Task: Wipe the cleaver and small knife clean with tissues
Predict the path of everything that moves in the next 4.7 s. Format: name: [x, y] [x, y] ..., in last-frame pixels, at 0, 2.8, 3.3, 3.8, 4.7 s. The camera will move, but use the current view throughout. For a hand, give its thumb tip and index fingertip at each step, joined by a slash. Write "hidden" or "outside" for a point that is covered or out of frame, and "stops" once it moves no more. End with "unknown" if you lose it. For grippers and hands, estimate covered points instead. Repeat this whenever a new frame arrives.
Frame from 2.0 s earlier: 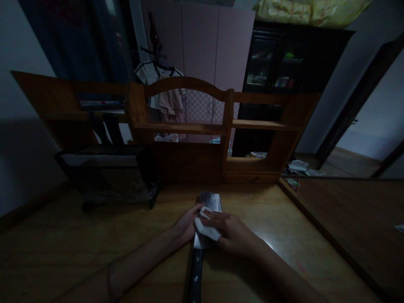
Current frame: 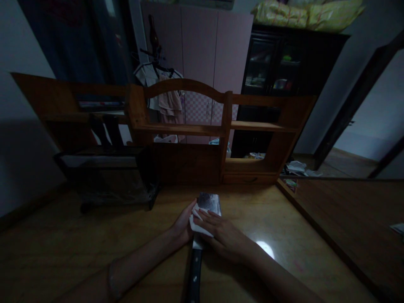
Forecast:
left hand: [200, 200]/[210, 211] [200, 203]/[206, 207] [200, 204]/[207, 206] [199, 202]/[206, 207] [195, 198]/[207, 201]

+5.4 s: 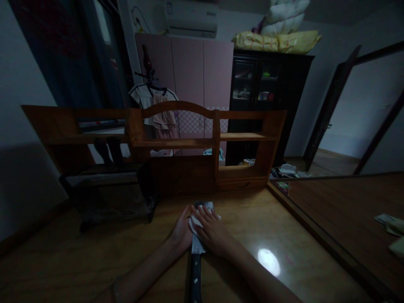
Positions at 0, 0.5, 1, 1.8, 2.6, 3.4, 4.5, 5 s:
right hand: [197, 228]/[193, 208] [195, 231]/[194, 209] [196, 230]/[190, 218] [200, 227]/[193, 212] [203, 222]/[202, 209] [196, 229]/[193, 213] stops

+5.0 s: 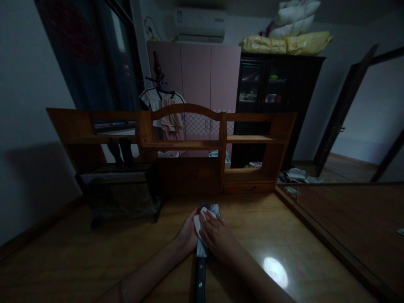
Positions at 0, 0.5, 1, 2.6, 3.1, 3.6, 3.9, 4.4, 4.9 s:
left hand: [202, 208]/[212, 213] [202, 209]/[211, 213] [204, 211]/[211, 213] [206, 213]/[211, 213] stops

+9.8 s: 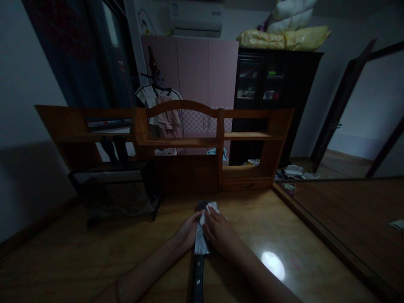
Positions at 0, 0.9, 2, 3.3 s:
left hand: [205, 213]/[213, 212] [199, 207]/[206, 211] [204, 211]/[211, 209] [199, 206]/[207, 210]
right hand: [205, 225]/[203, 211] [200, 231]/[194, 215] [211, 221]/[210, 208] [202, 229]/[195, 214]

